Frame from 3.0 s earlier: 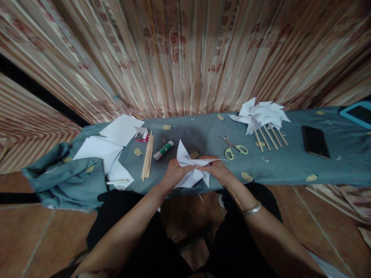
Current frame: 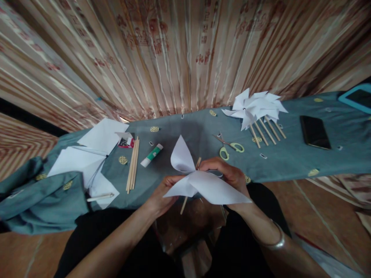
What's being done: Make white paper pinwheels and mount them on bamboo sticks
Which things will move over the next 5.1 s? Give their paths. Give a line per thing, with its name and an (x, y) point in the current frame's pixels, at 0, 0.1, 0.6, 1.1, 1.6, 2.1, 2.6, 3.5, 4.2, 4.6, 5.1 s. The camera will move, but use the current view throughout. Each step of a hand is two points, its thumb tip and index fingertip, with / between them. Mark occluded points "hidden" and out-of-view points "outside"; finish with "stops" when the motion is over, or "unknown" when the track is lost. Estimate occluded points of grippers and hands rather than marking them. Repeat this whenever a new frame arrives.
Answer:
left hand: (194, 187)/(194, 186) (194, 188)/(194, 188) (195, 189)/(193, 191) (193, 188)/(191, 189) (192, 185)/(193, 183) (192, 185)/(190, 182) (190, 184)/(189, 181) (190, 188)/(194, 186) (190, 187)/(189, 189) (188, 186)/(186, 193) (188, 188)/(183, 193)

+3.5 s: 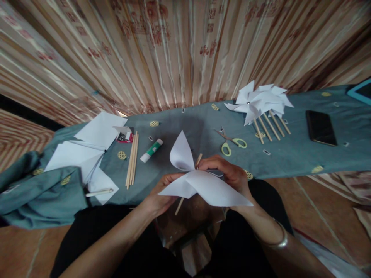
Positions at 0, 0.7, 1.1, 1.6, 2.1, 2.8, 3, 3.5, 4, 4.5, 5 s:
white paper pinwheel: (194, 175) (195, 173) (197, 171) (198, 170) (198, 171) (197, 161) (191, 162) (189, 168) (187, 173) (183, 185) (181, 201)
bamboo stick: (188, 184) (186, 183) (186, 184) (186, 185) (186, 185) (178, 193) (172, 198) (176, 207) (179, 218) (173, 220) (176, 211)
left hand: (191, 185)/(195, 182) (191, 184)/(189, 185) (189, 182)/(186, 189) (189, 184)/(184, 189) (189, 184)/(185, 190) (188, 185)/(180, 193) (185, 185)/(184, 189) (188, 190)/(185, 192) (186, 202)/(187, 195) (182, 205)/(181, 199) (178, 206)/(179, 204)
right hand: (199, 178)/(199, 173) (201, 177)/(201, 171) (201, 176)/(202, 169) (202, 175)/(202, 169) (202, 176)/(203, 170) (198, 162)/(201, 159) (193, 162)/(193, 160) (187, 169)/(191, 167) (186, 175)/(188, 171) (185, 189)/(188, 186) (188, 205)/(186, 199)

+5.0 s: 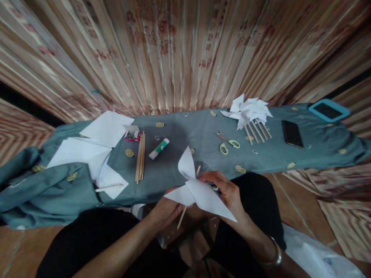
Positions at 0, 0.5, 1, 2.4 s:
white paper pinwheel: (195, 187) (194, 183) (195, 182) (194, 171)
right hand: (201, 190)/(199, 185) (204, 186)/(200, 180) (202, 186)/(199, 180) (198, 175)/(198, 173)

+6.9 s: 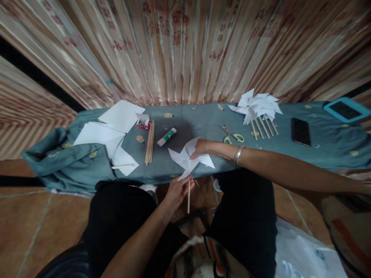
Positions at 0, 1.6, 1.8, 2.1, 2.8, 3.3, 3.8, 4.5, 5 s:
bamboo stick: (189, 188) (194, 172) (194, 171) (193, 171) (193, 172) (192, 173) (187, 176) (191, 174) (190, 175)

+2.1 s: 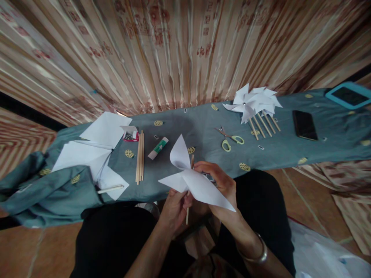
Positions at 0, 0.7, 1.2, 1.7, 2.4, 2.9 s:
white paper pinwheel: (189, 175) (187, 174) (187, 174) (190, 171) (189, 176) (184, 184)
bamboo stick: (190, 190) (189, 192) (188, 194) (182, 198) (187, 196) (186, 196)
left hand: (192, 187)/(187, 186) (192, 187)/(185, 197) (190, 188)/(184, 200) (189, 186)/(186, 197) (188, 188)/(188, 195) (188, 189)/(183, 202)
right hand: (196, 182)/(194, 173) (197, 180)/(193, 171) (195, 180)/(193, 171) (194, 177)/(196, 171) (194, 183)/(194, 174) (192, 186)/(189, 180)

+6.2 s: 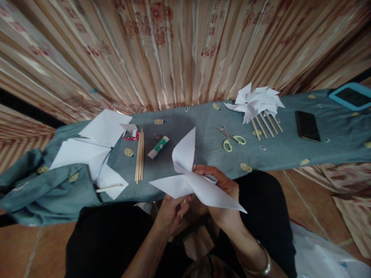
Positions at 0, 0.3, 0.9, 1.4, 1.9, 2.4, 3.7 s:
white paper pinwheel: hidden (193, 171) (190, 169) (184, 171) (180, 186) (176, 206) (184, 190)
bamboo stick: (181, 202) (179, 202) (175, 198) (170, 201) (165, 219) (171, 231) (177, 215)
left hand: (190, 193)/(186, 193) (188, 191)/(188, 197) (183, 186)/(185, 192) (180, 190)/(182, 192) (175, 210)/(178, 213) (178, 219)/(178, 226) (181, 204)/(182, 214)

